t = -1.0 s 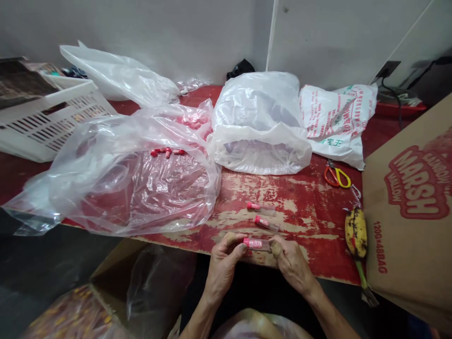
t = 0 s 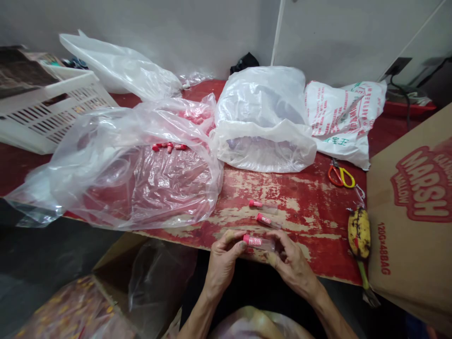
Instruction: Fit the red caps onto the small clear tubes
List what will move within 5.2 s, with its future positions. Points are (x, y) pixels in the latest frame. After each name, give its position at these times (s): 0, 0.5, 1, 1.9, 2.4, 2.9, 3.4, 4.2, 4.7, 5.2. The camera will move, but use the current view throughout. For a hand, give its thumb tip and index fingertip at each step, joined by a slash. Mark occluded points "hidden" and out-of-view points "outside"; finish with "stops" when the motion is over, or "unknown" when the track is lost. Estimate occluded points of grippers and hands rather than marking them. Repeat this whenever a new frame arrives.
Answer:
small clear tube with red cap: (258, 242) (259, 244) (261, 245) (272, 193) stops
small clear tube with red cap: (263, 205) (263, 205) (263, 205) (261, 206) (261, 207) (267, 225) (270, 231) stops
left hand: (245, 243)/(244, 235) (247, 245)/(246, 236) (247, 245)/(248, 237) (248, 200)/(249, 206) (251, 204)/(251, 209) (257, 224)/(257, 216) (259, 230)/(259, 224) (257, 233)/(256, 224) (255, 231)/(256, 226) (255, 235)/(255, 228)
right hand: (267, 248)/(264, 242) (272, 244)/(269, 251) (271, 246)/(268, 250) (277, 194)/(274, 193) (275, 211)/(269, 204) (279, 226)/(277, 233) (280, 236)/(276, 236) (280, 234)/(277, 243) (278, 240)/(275, 236) (280, 235)/(279, 246)

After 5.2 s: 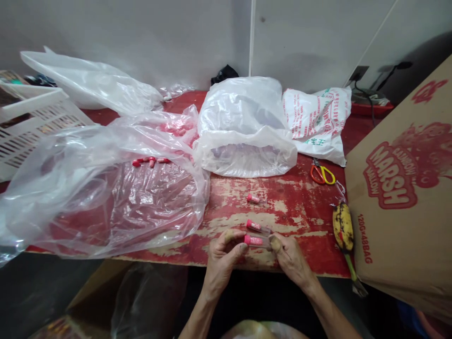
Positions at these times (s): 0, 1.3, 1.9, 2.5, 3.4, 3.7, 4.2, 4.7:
left hand: (245, 243)/(244, 236) (248, 245)/(248, 238) (246, 244)/(246, 238) (246, 242)/(245, 241) (250, 248)/(250, 244) (249, 241)/(249, 240) (248, 241)/(247, 234) (247, 240)/(246, 231)
right hand: (269, 240)/(270, 251) (273, 237)/(273, 252) (270, 239)/(271, 250) (267, 246)/(266, 242) (273, 240)/(274, 252) (271, 243)/(268, 241) stops

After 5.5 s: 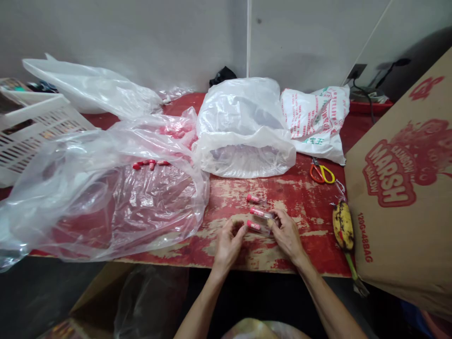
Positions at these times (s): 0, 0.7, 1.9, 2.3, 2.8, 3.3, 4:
small clear tube with red cap: (258, 227) (256, 234) (256, 237) (256, 238) (257, 237) (257, 237) (261, 223)
left hand: (248, 224)/(245, 224) (244, 231)/(245, 237) (243, 237)/(244, 238) (244, 236)/(244, 238) (245, 236)/(245, 239) (246, 235)/(246, 239) (236, 227)/(236, 222)
right hand: (270, 219)/(267, 214) (270, 241)/(263, 233) (269, 241)/(265, 238) (267, 243)/(264, 236) (268, 239)/(265, 238) (266, 240)/(264, 234) (274, 228)/(270, 216)

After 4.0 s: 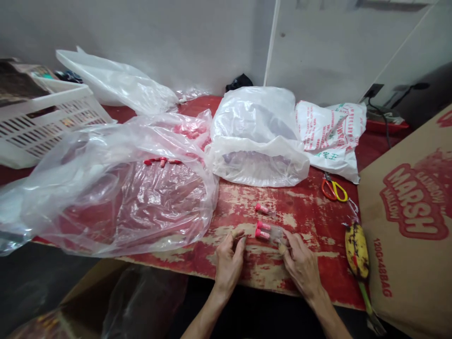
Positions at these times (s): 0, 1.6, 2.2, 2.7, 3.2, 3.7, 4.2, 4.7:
red cap with white label: hidden (169, 179) (218, 235) (262, 285) (263, 286) (252, 291) (252, 292) (260, 288)
small clear tube: hidden hidden hidden (278, 289) (282, 288) (270, 289) (267, 291) (277, 289)
left hand: (245, 239)/(245, 233) (170, 179)/(171, 179) (211, 241)/(211, 234) (256, 289)/(250, 273) (258, 292)/(253, 277) (246, 295)/(242, 283) (246, 298)/(241, 285) (254, 292)/(250, 279)
right hand: (284, 244)/(280, 230) (238, 159)/(241, 158) (255, 231)/(244, 218) (280, 294)/(269, 283) (278, 294)/(269, 284) (266, 299)/(263, 275) (271, 291)/(273, 302) (275, 298)/(271, 281)

